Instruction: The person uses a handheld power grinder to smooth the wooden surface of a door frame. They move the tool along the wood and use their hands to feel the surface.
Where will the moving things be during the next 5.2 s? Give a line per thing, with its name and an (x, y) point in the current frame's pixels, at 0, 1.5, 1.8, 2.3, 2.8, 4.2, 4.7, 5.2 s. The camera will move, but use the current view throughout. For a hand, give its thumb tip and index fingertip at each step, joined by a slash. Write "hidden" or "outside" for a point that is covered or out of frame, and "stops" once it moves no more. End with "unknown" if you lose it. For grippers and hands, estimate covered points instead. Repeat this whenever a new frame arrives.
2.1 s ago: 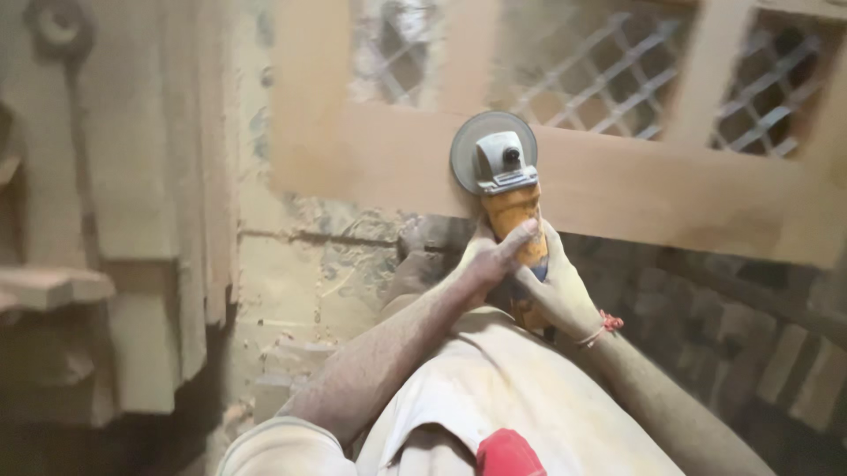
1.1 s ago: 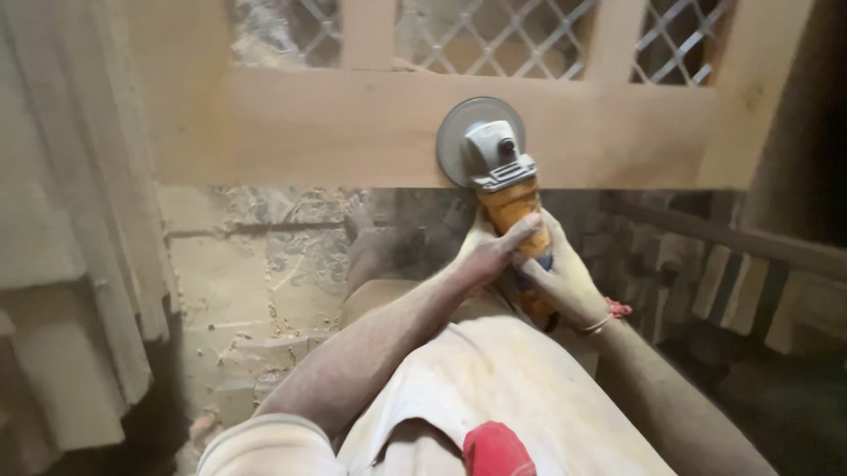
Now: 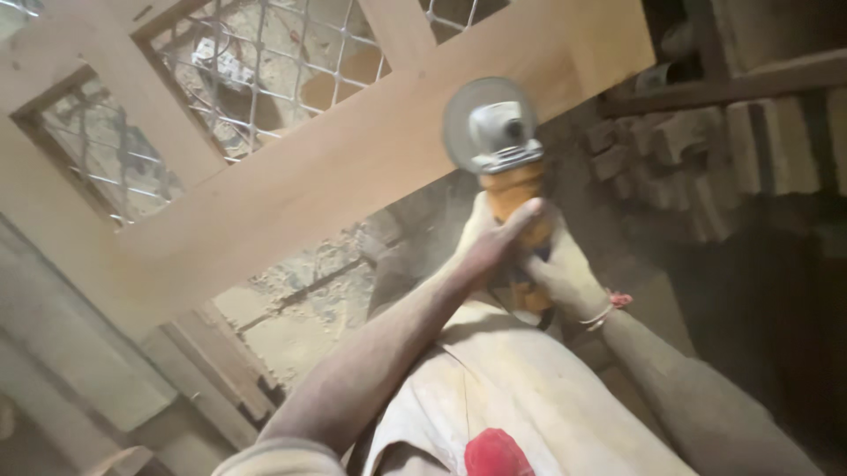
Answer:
orange angle grinder: (513, 192) (334, 268) (471, 183) (445, 168) (441, 156) (123, 252) (51, 115) (232, 22)
left hand: (533, 205)/(512, 191) (331, 295)/(342, 285) (157, 241)/(90, 256) (340, 262)/(270, 243) (195, 223)/(115, 231) (136, 256)/(152, 229) (61, 112)/(131, 110) (244, 18)/(314, 46)
right hand: (518, 251)/(536, 203) (352, 318)/(356, 260) (476, 232)/(486, 197) (461, 214)/(468, 168) (467, 204)/(471, 144) (160, 280)/(137, 224) (79, 153)/(70, 96) (260, 65)/(265, 16)

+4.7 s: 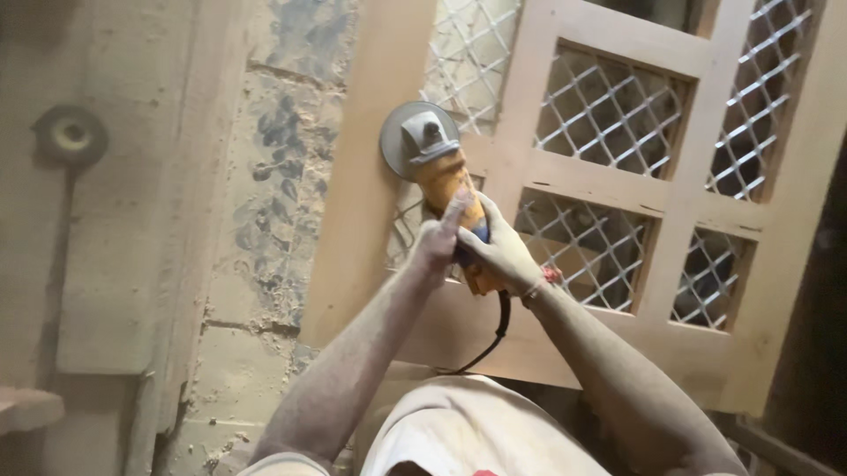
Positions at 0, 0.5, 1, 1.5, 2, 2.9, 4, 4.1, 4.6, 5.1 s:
orange angle grinder: (446, 188) (583, 225) (719, 261) (801, 292) (746, 278) (667, 412) (778, 273) (753, 264) (690, 327) (694, 408)
left hand: (462, 197)/(479, 214) (607, 242)/(605, 266) (761, 279)/(730, 274) (757, 317)/(746, 277) (647, 368)/(648, 305) (697, 435)/(679, 444) (681, 334)/(656, 275) (690, 350)/(661, 296) (725, 346)/(716, 359) (728, 437)/(710, 434)
right hand: (458, 230)/(470, 190) (597, 269)/(601, 237) (727, 305)/(725, 277) (800, 321)/(799, 297) (746, 324)/(753, 287) (675, 463)/(689, 415) (777, 313)/(771, 272) (755, 303)/(756, 260) (705, 374)/(715, 327) (717, 462)/(724, 408)

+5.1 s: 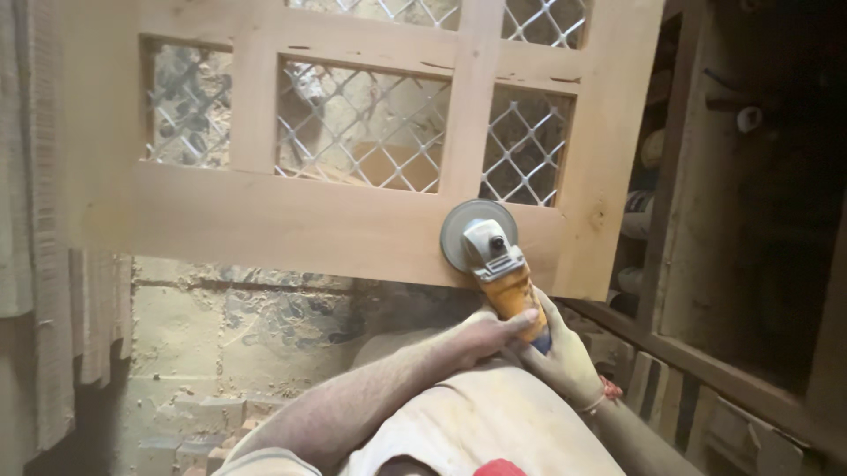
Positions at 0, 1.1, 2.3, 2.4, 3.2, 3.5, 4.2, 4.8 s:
orange angle grinder: (507, 288) (485, 145) (586, 263) (588, 248) (464, 108) (318, 69) (514, 106) (489, 225)
left hand: (534, 313)/(536, 318) (505, 152)/(503, 166) (508, 273)/(498, 215) (500, 244)/(472, 180) (466, 229)/(446, 200) (338, 75)/(359, 94) (530, 119)/(526, 145) (511, 242)/(504, 233)
right hand: (516, 339)/(536, 284) (501, 196)/(519, 152) (578, 300)/(602, 270) (581, 284)/(605, 253) (466, 140)/(487, 98) (327, 108)/(342, 57) (514, 155)/(537, 119) (494, 278)/(520, 228)

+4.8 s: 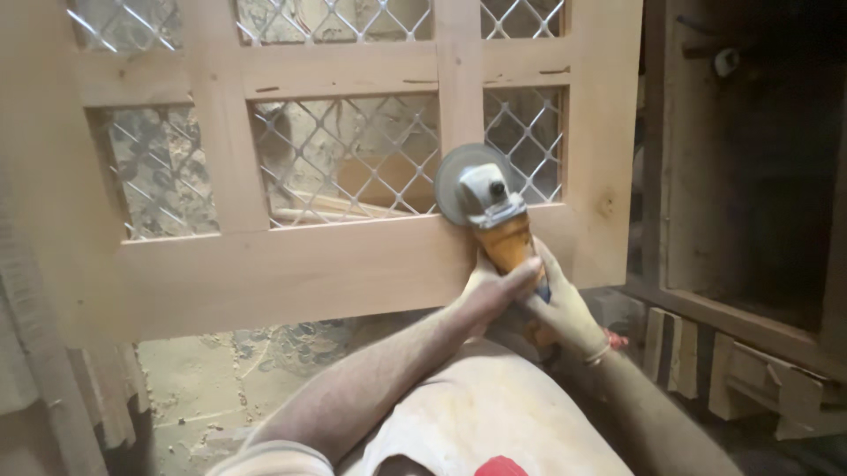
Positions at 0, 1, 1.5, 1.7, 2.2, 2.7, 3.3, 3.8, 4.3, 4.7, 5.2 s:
orange angle grinder: (506, 241) (611, 146) (629, 89) (626, 190) (607, 339) (618, 109) (610, 190) (566, 345) (576, 341) (574, 329) (559, 269)
left hand: (536, 261)/(521, 245) (647, 153)/(621, 145) (662, 96)/(630, 96) (660, 202)/(638, 190) (641, 362)/(637, 358) (647, 107)/(630, 109) (640, 202)/(628, 202) (590, 363)/(577, 337) (601, 362)/(587, 335) (594, 348)/(576, 327) (582, 284)/(564, 269)
right hand: (519, 293)/(536, 237) (625, 195)/(635, 153) (640, 138)/(650, 95) (635, 237)/(650, 191) (609, 385)/(625, 343) (603, 151)/(627, 118) (571, 234)/(592, 218) (541, 386)/(565, 359) (552, 381)/(577, 352) (555, 372)/(582, 347) (553, 324)/(577, 284)

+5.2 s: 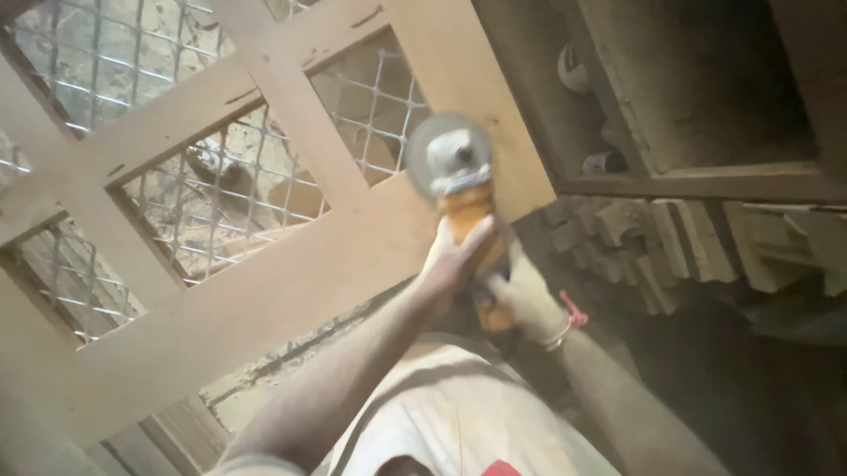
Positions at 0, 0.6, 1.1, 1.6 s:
orange angle grinder: (468, 216) (502, 188) outside (502, 148)
left hand: (487, 223)/(478, 212) (515, 198)/(505, 185) outside (526, 150)/(515, 139)
right hand: (482, 274)/(501, 221) (518, 240)/(529, 197) outside (541, 191)/(531, 135)

